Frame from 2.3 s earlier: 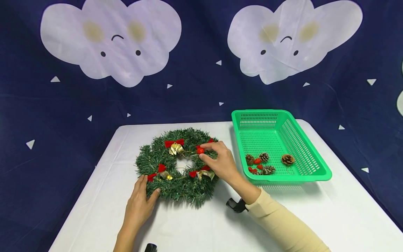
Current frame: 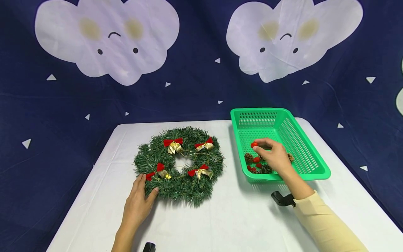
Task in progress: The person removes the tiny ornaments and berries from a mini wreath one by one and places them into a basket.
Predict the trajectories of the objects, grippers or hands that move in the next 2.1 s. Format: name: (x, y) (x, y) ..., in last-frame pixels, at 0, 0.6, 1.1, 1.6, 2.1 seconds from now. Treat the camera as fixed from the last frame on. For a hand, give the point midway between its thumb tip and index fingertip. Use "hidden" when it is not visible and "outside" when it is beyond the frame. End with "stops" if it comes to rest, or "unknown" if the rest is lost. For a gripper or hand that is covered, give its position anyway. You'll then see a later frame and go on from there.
small red berry ornament: (254, 145) (257, 149) (259, 153) (253, 164) (253, 164)
right hand: (254, 145) (257, 149) (259, 154) (259, 156) unknown

